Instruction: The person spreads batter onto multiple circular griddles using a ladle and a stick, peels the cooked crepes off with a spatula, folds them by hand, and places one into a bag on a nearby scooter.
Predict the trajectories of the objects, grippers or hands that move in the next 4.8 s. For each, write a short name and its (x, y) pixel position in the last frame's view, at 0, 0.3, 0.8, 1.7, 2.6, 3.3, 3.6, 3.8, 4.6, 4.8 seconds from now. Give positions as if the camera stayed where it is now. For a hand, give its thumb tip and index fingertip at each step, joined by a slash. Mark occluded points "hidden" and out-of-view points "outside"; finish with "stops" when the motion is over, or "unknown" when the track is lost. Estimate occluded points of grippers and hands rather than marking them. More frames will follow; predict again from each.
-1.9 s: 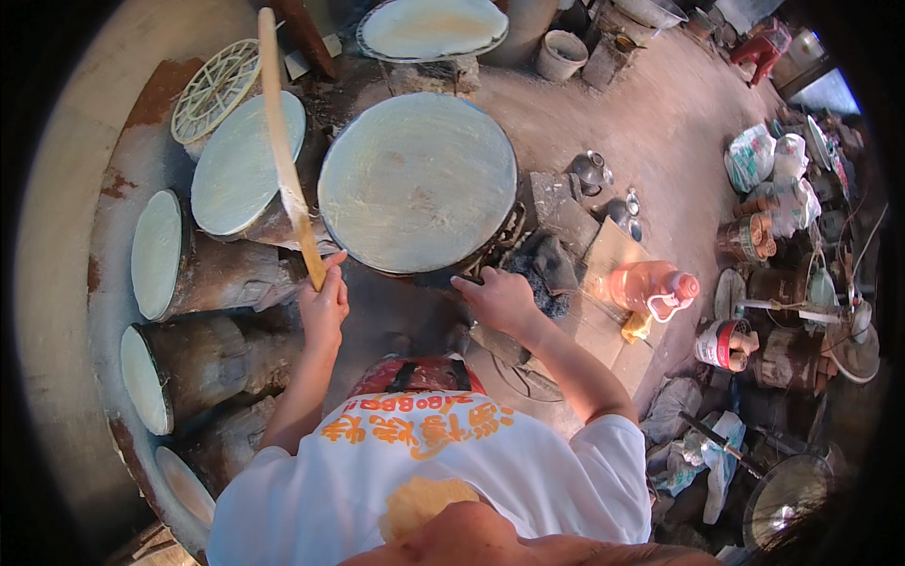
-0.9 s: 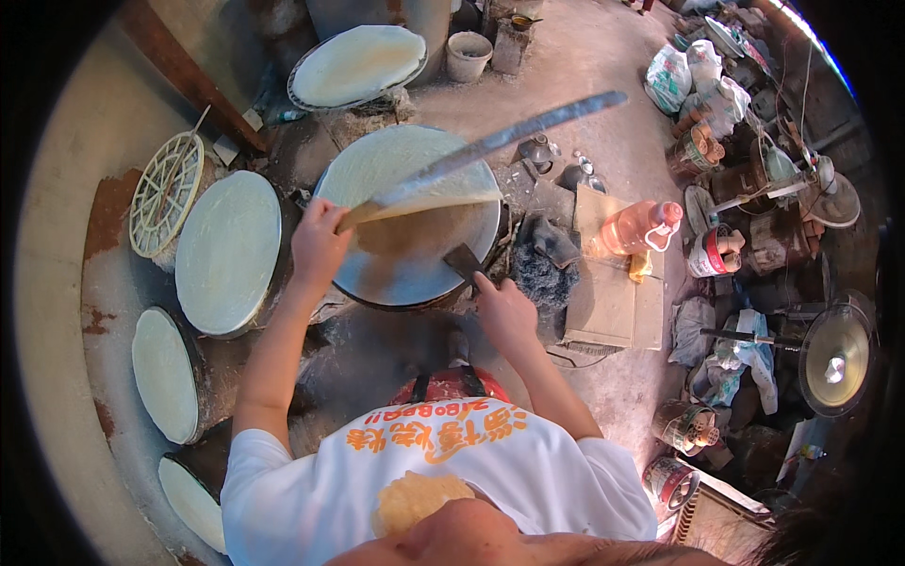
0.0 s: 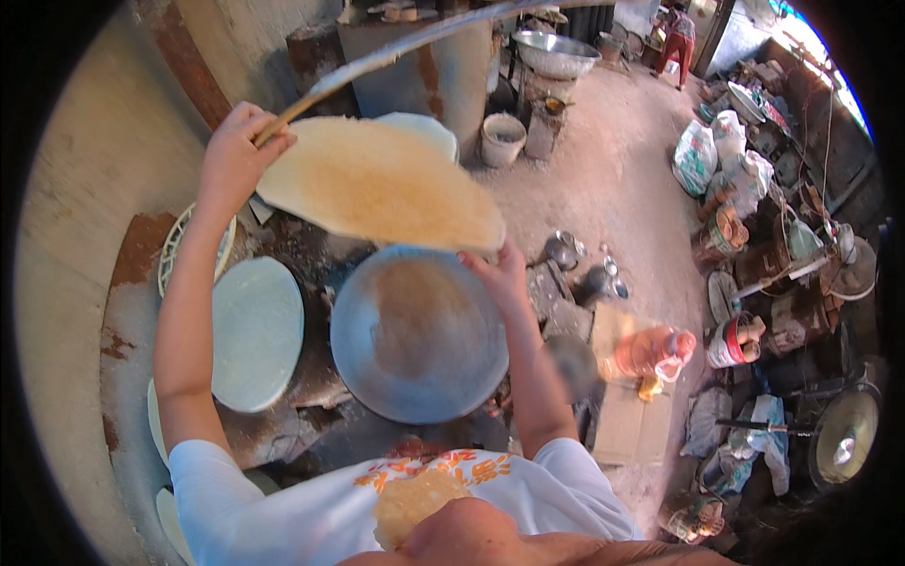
long wooden spreading stick: (407, 44) (353, 18) (218, 123) (224, 548) outside outside outside outside outside outside
large round cooked crepe: (379, 184) (315, 160) (373, 166) hidden hidden hidden hidden hidden hidden hidden
left hand: (284, 142)/(273, 134) (270, 75)/(265, 70) (206, 209)/(208, 205) outside outside outside outside outside unknown
right hand: (463, 260)/(490, 225) (382, 184)/(386, 177) (407, 182)/(414, 185) outside outside outside outside outside outside outside

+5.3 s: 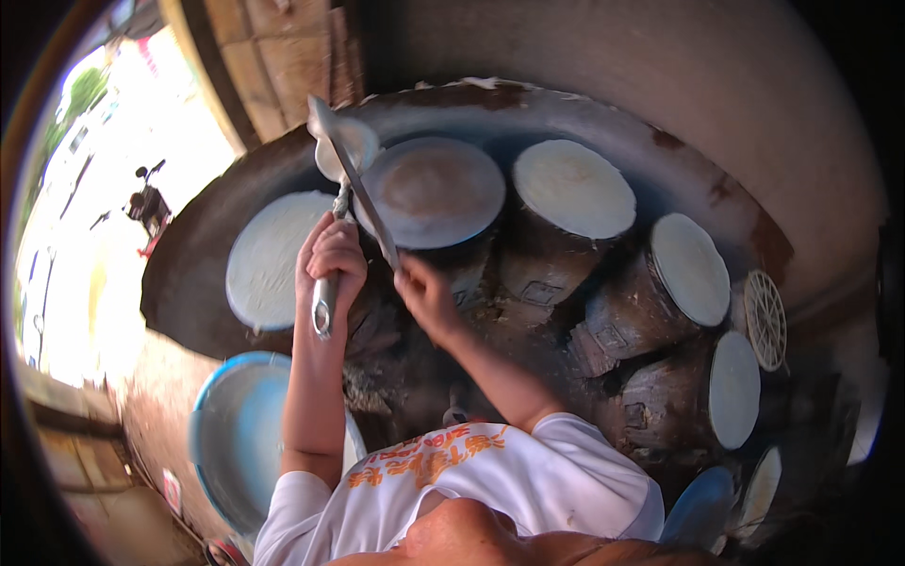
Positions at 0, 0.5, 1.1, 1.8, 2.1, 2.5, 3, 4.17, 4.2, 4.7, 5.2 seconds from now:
long wooden spreading stick: (363, 198) (500, 217) (488, 191) (470, 172) (464, 170) (457, 161) (460, 151) (413, 183) (416, 184) (438, 182) (443, 190)
metal ladle: (341, 208) (452, 166) (428, 151) (411, 153) (386, 156) (393, 157) (359, 197) (394, 205) (384, 203) (376, 210) (394, 212)
left hand: (327, 211)/(316, 246) (455, 180)/(455, 165) (410, 177)/(426, 155) (408, 179)/(410, 154) (388, 183)/(386, 159) (398, 181)/(392, 158) (363, 234)/(360, 207) (398, 231)/(413, 253) (394, 235)/(412, 258) (379, 230)/(394, 250) (392, 224)/(400, 242)
right hand: (399, 280)/(399, 255) (494, 257)/(499, 243) (488, 241)/(494, 222) (476, 230)/(475, 209) (475, 221)/(473, 205) (474, 205)/(469, 191) (493, 184)/(484, 176) (458, 180)/(447, 180) (463, 183)/(452, 184) (488, 182)/(474, 180) (486, 195)/(474, 191)

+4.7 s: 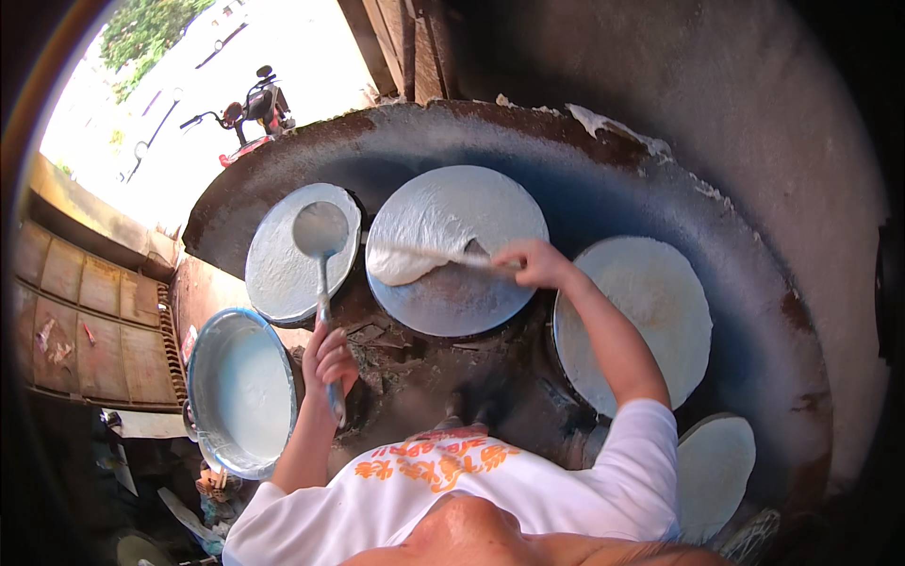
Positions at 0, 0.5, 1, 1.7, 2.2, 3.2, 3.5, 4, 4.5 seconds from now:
long wooden spreading stick: (452, 256) (449, 271) (352, 276) (397, 352) (460, 315) (514, 305) (486, 282) (421, 310) (414, 408)
metal ladle: (324, 297) (347, 301) (242, 323) (218, 338) (297, 331) (410, 269) (390, 277) (395, 329) (303, 530)
left hand: (319, 321)/(319, 352) (342, 313)/(336, 340) (236, 337)/(236, 369) (218, 369)/(221, 338) (282, 365)/(300, 332) (395, 279)/(370, 305) (394, 268)/(374, 285) (398, 316)/(384, 334) (272, 511)/(252, 522)
right hand: (518, 278)/(500, 269) (502, 297)/(489, 286) (348, 295)/(352, 292) (389, 387)/(399, 375) (457, 360)/(462, 343) (510, 368)/(519, 353) (509, 340)/(511, 324) (435, 361)/(443, 346) (410, 460)/(424, 445)

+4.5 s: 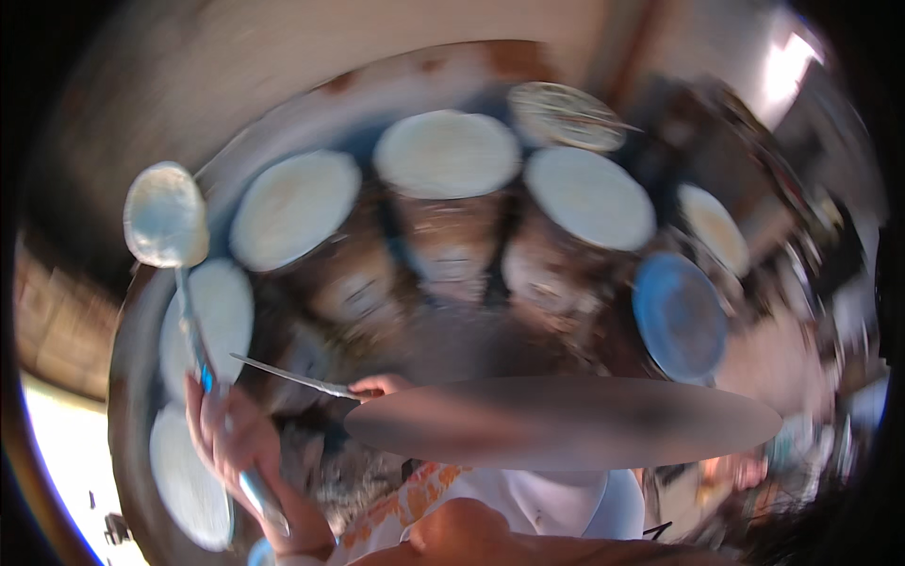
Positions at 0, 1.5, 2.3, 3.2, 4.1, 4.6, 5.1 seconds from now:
long wooden spreading stick: (308, 381) (705, 357) (712, 332) (715, 318) (701, 301) (689, 350) (701, 343)
metal ladle: (192, 333) (700, 301) (687, 283) (699, 299) (661, 321) (635, 341) (656, 333)
left hand: (186, 375)/(192, 413) (682, 311)/(698, 304) (682, 297)/(686, 284) (689, 307)/(699, 308) (659, 352)/(652, 325) (635, 369)/(629, 342) (652, 358)/(647, 334)
right hand: (364, 404)/(355, 390) (672, 394)/(681, 387) (692, 371)/(696, 361) (711, 364)/(711, 353) (708, 344)/(707, 332) (713, 391)/(710, 379) (703, 400)/(705, 385)

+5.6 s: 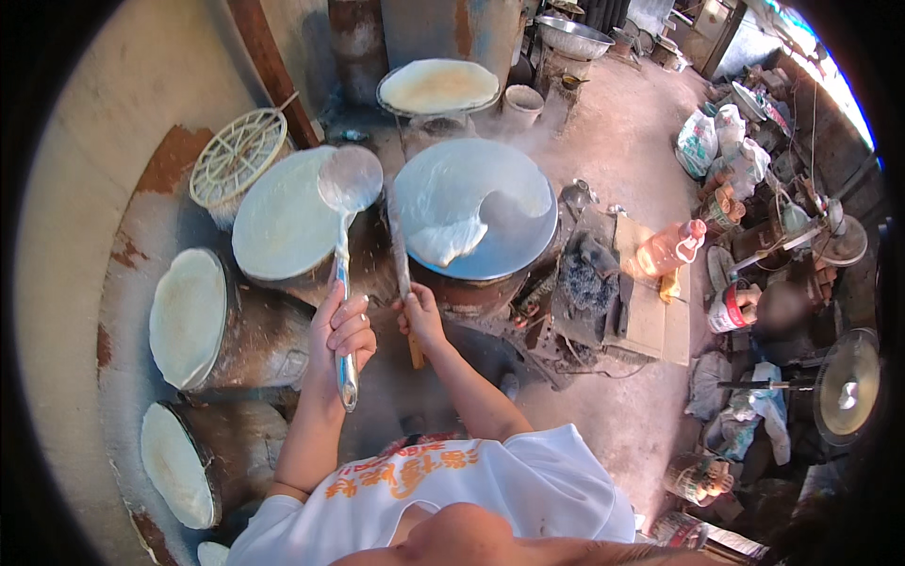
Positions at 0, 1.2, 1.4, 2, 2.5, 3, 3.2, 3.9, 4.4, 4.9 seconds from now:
long wooden spreading stick: (402, 269) (525, 267) (547, 279) (533, 220) (536, 229) (488, 256) (555, 209) outside hidden hidden
metal ladle: (342, 262) (416, 217) (443, 216) (513, 196) (459, 212) (497, 268) (493, 266) outside hidden hidden
folded golden crepe: (669, 286) (669, 286) (669, 286) (669, 286) (669, 286) (669, 286) (669, 286) (679, 289) (685, 291) (708, 304)
left hand: (340, 280)/(343, 258) (447, 249)/(429, 212) (480, 244)/(460, 213) (533, 200)/(518, 187) (480, 209)/(476, 204) (508, 263)/(513, 281) (509, 272)/(519, 301) outside outside (600, 382)/(582, 367)
right hand: (408, 294)/(407, 285) (541, 291)/(533, 282) (576, 308)/(564, 299) (568, 253)/(561, 237) (581, 262)/(574, 251) (533, 310)/(526, 297) (575, 235)/(563, 236) outside (672, 308)/(674, 310) (707, 311)/(699, 302)

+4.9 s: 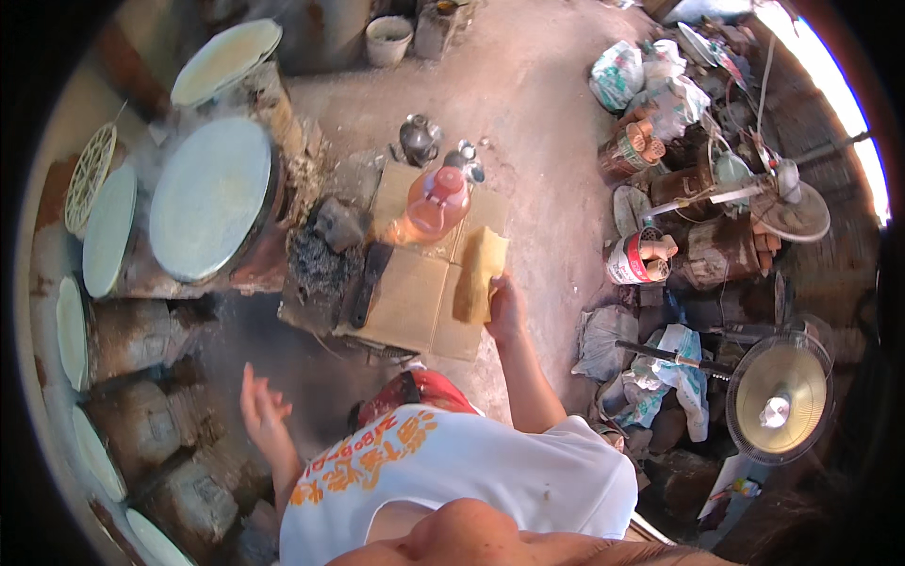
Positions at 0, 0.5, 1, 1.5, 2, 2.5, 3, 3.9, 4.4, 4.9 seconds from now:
folded golden crepe: (481, 275) (239, 434) outside outside outside outside outside outside outside hidden
left hand: (261, 388)/(249, 368) (252, 438)/(218, 435) outside outside outside outside outside outside outside outside
right hand: (496, 280)/(486, 265) (302, 366)/(276, 390) (349, 528)/(359, 542) outside outside outside outside outside outside outside

